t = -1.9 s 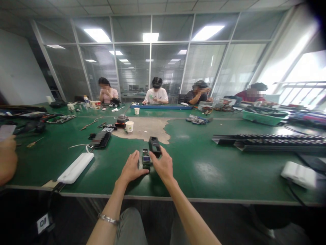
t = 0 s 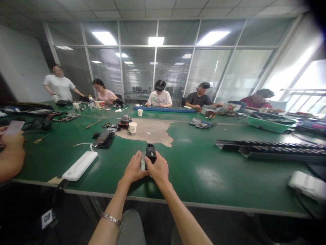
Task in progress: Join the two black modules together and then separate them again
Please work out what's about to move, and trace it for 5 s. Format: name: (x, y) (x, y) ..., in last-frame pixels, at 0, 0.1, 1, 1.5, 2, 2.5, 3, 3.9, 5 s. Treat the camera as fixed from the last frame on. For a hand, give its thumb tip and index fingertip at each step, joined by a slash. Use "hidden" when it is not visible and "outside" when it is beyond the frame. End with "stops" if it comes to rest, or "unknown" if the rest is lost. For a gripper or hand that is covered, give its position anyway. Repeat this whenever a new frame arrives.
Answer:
black plastic module housing: (151, 152) (150, 153) (149, 156) (163, 159) (162, 160) (162, 156) (150, 153) (149, 158) (163, 161)
left hand: (149, 172)/(143, 152) (148, 172)/(142, 151) (147, 171)/(141, 152) (150, 171)/(146, 159) (149, 170)/(148, 159) (149, 172)/(144, 156) (147, 170)/(140, 152) (144, 168)/(141, 151) (150, 170)/(147, 159)
right hand: (148, 157)/(153, 154) (148, 157)/(152, 155) (147, 160)/(150, 157) (161, 163)/(163, 158) (159, 166)/(167, 158) (159, 160)/(162, 155) (147, 158)/(151, 157) (146, 163)/(149, 160) (160, 166)/(171, 158)

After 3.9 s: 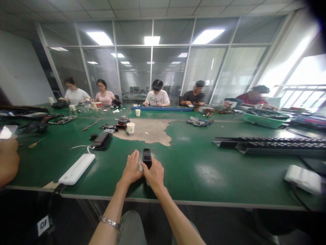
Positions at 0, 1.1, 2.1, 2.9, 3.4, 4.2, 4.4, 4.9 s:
black plastic module housing: (147, 158) (162, 160) (147, 153) (146, 159) (146, 159) (162, 160) stops
left hand: (143, 168)/(139, 151) (148, 170)/(145, 159) (147, 170)/(134, 148) (145, 169)/(135, 148) (146, 171)/(137, 149) (147, 170)/(144, 158) (148, 171)/(144, 157) (146, 172)/(140, 158)
right hand: (145, 163)/(147, 160) (159, 166)/(170, 157) (145, 157)/(149, 156) (144, 164)/(150, 161) (144, 164)/(147, 160) (161, 165)/(164, 159) (159, 167)/(167, 158) (160, 166)/(164, 160)

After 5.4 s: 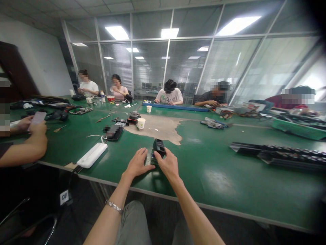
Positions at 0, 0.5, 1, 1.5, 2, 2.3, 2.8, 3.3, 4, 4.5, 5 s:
black plastic module housing: (159, 149) (155, 153) (155, 155) (171, 151) (172, 158) (172, 159) (161, 149) (155, 152) (157, 151) (171, 156) (169, 157)
right hand: (157, 152)/(160, 150) (152, 156)/(156, 154) (150, 160)/(157, 155) (168, 155)/(172, 150) (170, 162)/(174, 157) (169, 164)/(179, 157) (159, 154)/(162, 149) (153, 156)/(157, 153) (154, 156)/(157, 152) (169, 160)/(171, 156) (165, 163)/(176, 156)

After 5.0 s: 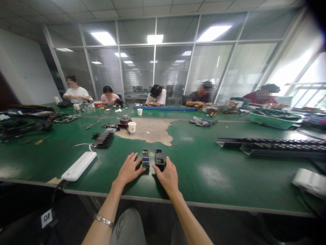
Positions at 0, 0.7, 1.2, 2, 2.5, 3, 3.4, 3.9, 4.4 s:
black plastic module housing: (159, 159) (149, 151) (146, 153) (145, 158) (156, 152) (158, 156) (159, 159) (148, 152) (145, 155)
left hand: (145, 169)/(143, 158) (144, 169)/(140, 154) (144, 170)/(137, 151) (139, 169)/(139, 154) (145, 169)/(142, 157) (145, 168)/(143, 159) (145, 168)/(143, 159) (145, 170)/(141, 156) (143, 171)/(139, 154)
right hand: (156, 165)/(166, 157) (148, 156)/(150, 153) (142, 156)/(147, 156) (141, 165)/(149, 157) (153, 157)/(155, 152) unknown

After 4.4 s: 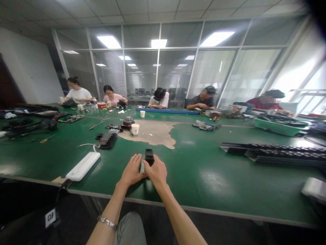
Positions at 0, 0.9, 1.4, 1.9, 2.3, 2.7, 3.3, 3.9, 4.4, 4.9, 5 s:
black plastic module housing: (149, 157) (149, 157) (165, 161) (165, 161) (164, 160) (151, 155) (149, 161) (150, 157) (164, 161) stops
left hand: (147, 173)/(143, 156) (147, 172)/(144, 158) (149, 172)/(147, 161) (149, 171)/(147, 160) (149, 172)/(145, 159) (149, 174)/(144, 158) (144, 172)/(143, 157) (147, 173)/(145, 160) stops
right hand: (146, 160)/(151, 159) (149, 161)/(151, 156) (165, 165)/(167, 159) unknown

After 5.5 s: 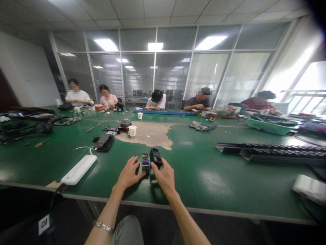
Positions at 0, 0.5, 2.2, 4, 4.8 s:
black plastic module housing: (156, 158) (146, 157) hidden (145, 162) (161, 163)
right hand: (155, 163)/(157, 158) (143, 161)/(147, 160) unknown

